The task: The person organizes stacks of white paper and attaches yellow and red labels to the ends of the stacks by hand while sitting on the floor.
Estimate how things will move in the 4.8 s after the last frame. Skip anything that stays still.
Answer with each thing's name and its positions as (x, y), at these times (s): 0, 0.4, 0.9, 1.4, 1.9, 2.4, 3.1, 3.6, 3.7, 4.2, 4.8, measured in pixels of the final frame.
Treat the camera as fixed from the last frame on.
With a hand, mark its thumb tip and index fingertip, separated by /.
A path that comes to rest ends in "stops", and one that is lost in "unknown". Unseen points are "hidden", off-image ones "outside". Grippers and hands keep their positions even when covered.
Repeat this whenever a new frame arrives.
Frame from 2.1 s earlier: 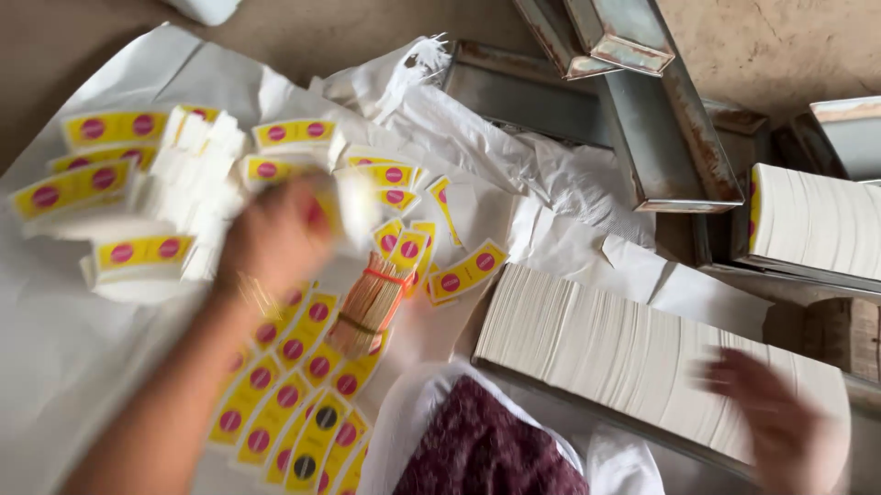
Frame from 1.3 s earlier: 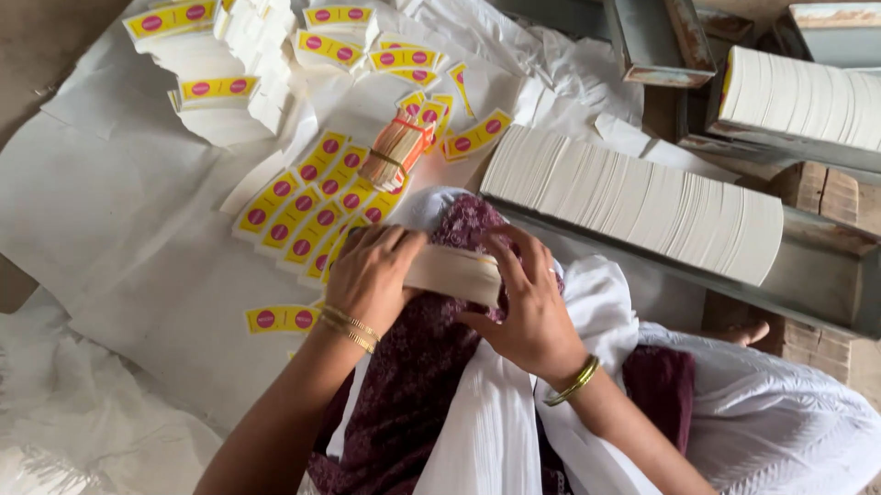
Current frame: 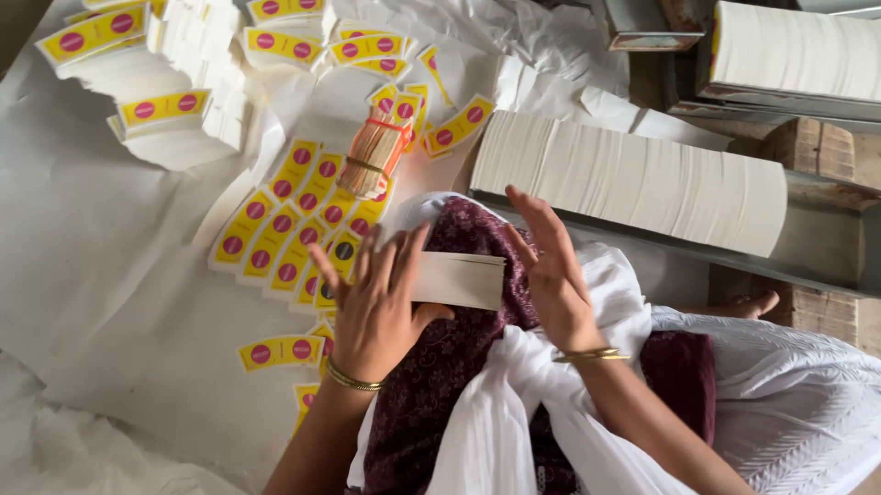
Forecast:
stack of yellow-printed paper blanks: (452, 281) (449, 279) (409, 264) (405, 270) (440, 271) (431, 261) (435, 270) (508, 214) (650, 183) (783, 210) (789, 216)
left hand: (458, 302)/(417, 220) (435, 299)/(419, 233) (346, 276)/(333, 213) (402, 300)/(364, 224) (401, 276)/(412, 233) (400, 274)/(411, 225) (409, 278)/(411, 236) (447, 253)/(458, 159) (494, 223)/(500, 123) (673, 244)/(716, 174) (775, 273)/(797, 215)
right hand: (515, 288)/(502, 209) (462, 305)/(467, 206) (406, 295)/(416, 232) (405, 299)/(419, 236) (440, 301)/(464, 242) (419, 292)/(444, 232) (449, 298)/(460, 231) (538, 265)/(553, 227) (659, 242)/(676, 222) (761, 230)/(787, 241) (765, 202)/(778, 212)

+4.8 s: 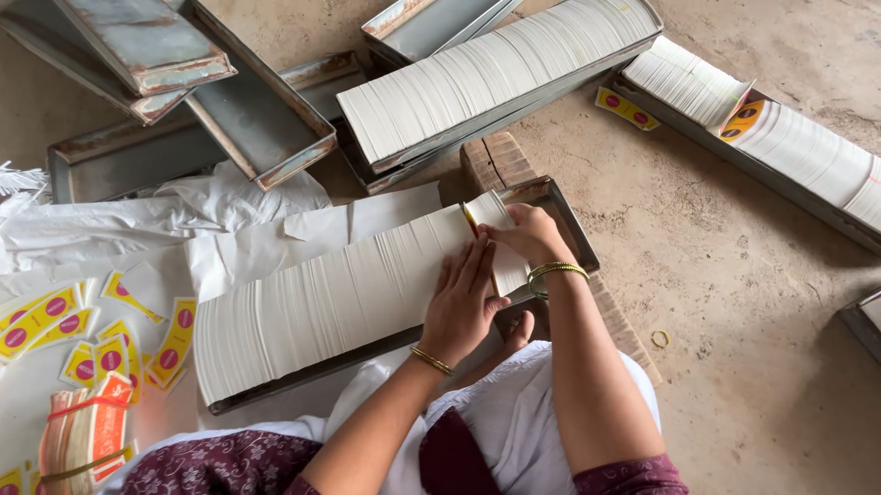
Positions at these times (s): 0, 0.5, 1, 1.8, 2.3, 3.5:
left hand: (508, 300)/(485, 245) (502, 291)/(472, 239) (507, 298)/(472, 230) (514, 283)/(484, 218) (516, 275)/(490, 211) (498, 306)/(477, 246)
right hand: (479, 232)/(504, 222) (485, 229)/(496, 206) (489, 227)/(496, 207) (497, 230)/(489, 208) (493, 225)/(489, 207) (507, 236)/(491, 214)

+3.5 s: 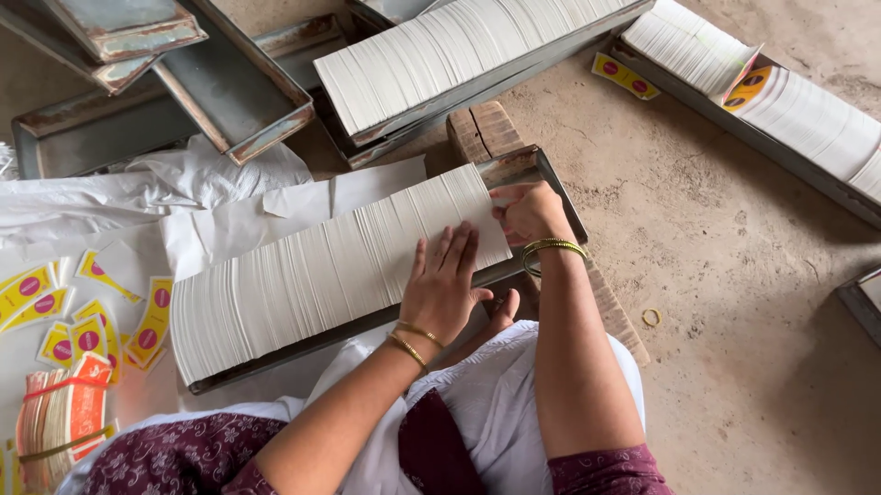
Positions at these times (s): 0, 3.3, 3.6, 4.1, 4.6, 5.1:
stack of yellow-printed paper blanks: hidden (59, 473) outside outside outside outside
left hand: (495, 292)/(473, 229) outside outside outside outside outside

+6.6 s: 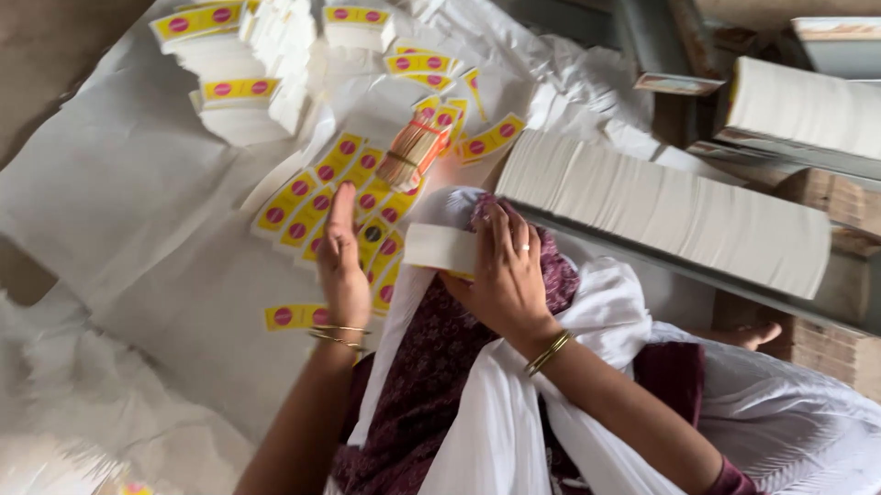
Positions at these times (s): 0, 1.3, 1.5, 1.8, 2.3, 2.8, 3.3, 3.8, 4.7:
stack of yellow-printed paper blanks: (445, 250) (475, 258) (490, 257) (471, 251) (464, 249) (446, 247) (456, 250) (484, 237) (845, 254)
left hand: (367, 232)/(357, 196) (459, 265)/(469, 223) (457, 264)/(467, 216) (451, 254)/(454, 219) (449, 263)/(447, 215) (391, 257)/(399, 202) (485, 262)/(439, 185) (459, 257)/(486, 195) (627, 246)/(654, 199)
right hand: (438, 273)/(477, 211) (468, 275)/(484, 214) (555, 240)/(562, 189) (456, 286)/(472, 215) (452, 284)/(463, 208) (449, 268)/(470, 219) (450, 264)/(476, 226) (511, 271)/(516, 231) (825, 257)/(835, 278)

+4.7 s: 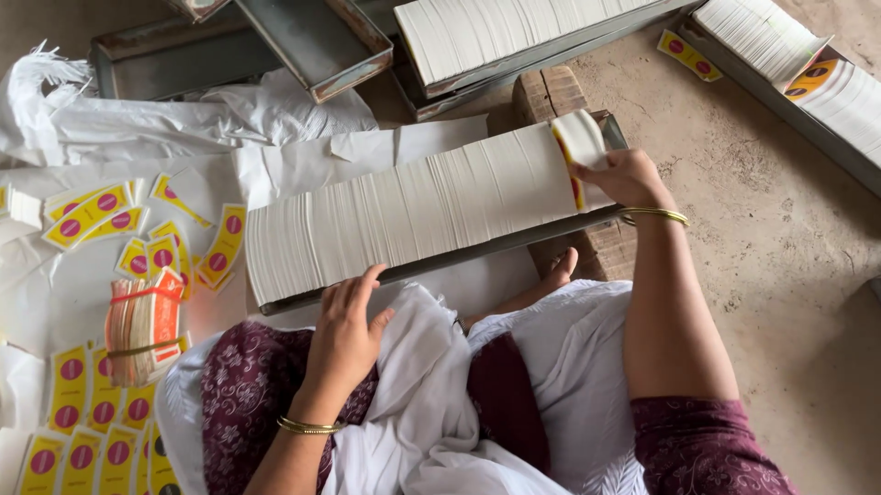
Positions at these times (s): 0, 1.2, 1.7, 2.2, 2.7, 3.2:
left hand: (395, 310)/(381, 258) (585, 216)/(574, 143) (592, 205)/(575, 133) (570, 192)/(539, 128) (567, 180)/(533, 121) (575, 213)/(567, 149)
right hand: (572, 173)/(593, 179) (575, 145)/(572, 123) (591, 152)/(568, 120) (591, 160)/(568, 127) (595, 161)/(567, 120) (594, 159)/(575, 127)

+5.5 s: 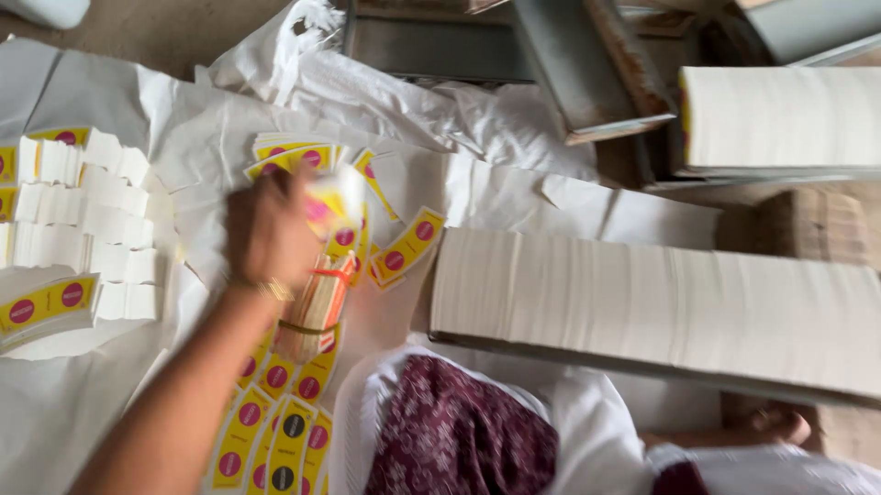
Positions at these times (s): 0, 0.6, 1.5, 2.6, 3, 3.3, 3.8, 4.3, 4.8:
stack of yellow-printed paper blanks: (330, 203) outside outside outside outside outside outside outside outside
left hand: (319, 212)/(308, 164) outside outside outside outside outside outside outside outside
right hand: (836, 295)/(818, 247) outside outside outside outside outside outside outside outside

